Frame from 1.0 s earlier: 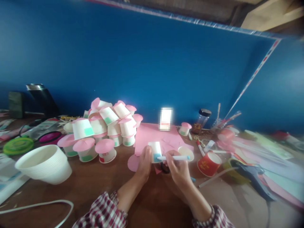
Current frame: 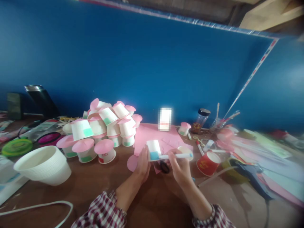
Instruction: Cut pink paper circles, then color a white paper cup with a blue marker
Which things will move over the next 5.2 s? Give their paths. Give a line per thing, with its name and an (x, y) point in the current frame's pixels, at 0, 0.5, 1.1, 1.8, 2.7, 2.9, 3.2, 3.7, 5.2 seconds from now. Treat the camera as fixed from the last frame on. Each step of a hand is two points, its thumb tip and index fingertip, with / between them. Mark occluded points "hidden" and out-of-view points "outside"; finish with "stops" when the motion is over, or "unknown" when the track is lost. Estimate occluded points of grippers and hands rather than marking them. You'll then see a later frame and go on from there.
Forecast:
blue marker: (176, 156) (180, 154) (181, 154) (182, 153) (180, 156) stops
right hand: (170, 152)/(168, 158) (175, 149)/(173, 152) (173, 150)/(171, 149) (174, 149)/(171, 147) (171, 153)/(169, 148) (169, 155)/(168, 150) (171, 155)/(169, 150) stops

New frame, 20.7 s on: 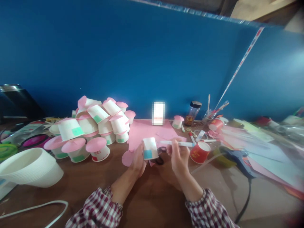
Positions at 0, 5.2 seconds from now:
blue marker: (178, 143) (172, 147)
right hand: (173, 139)/(170, 144) (166, 144)/(163, 144)

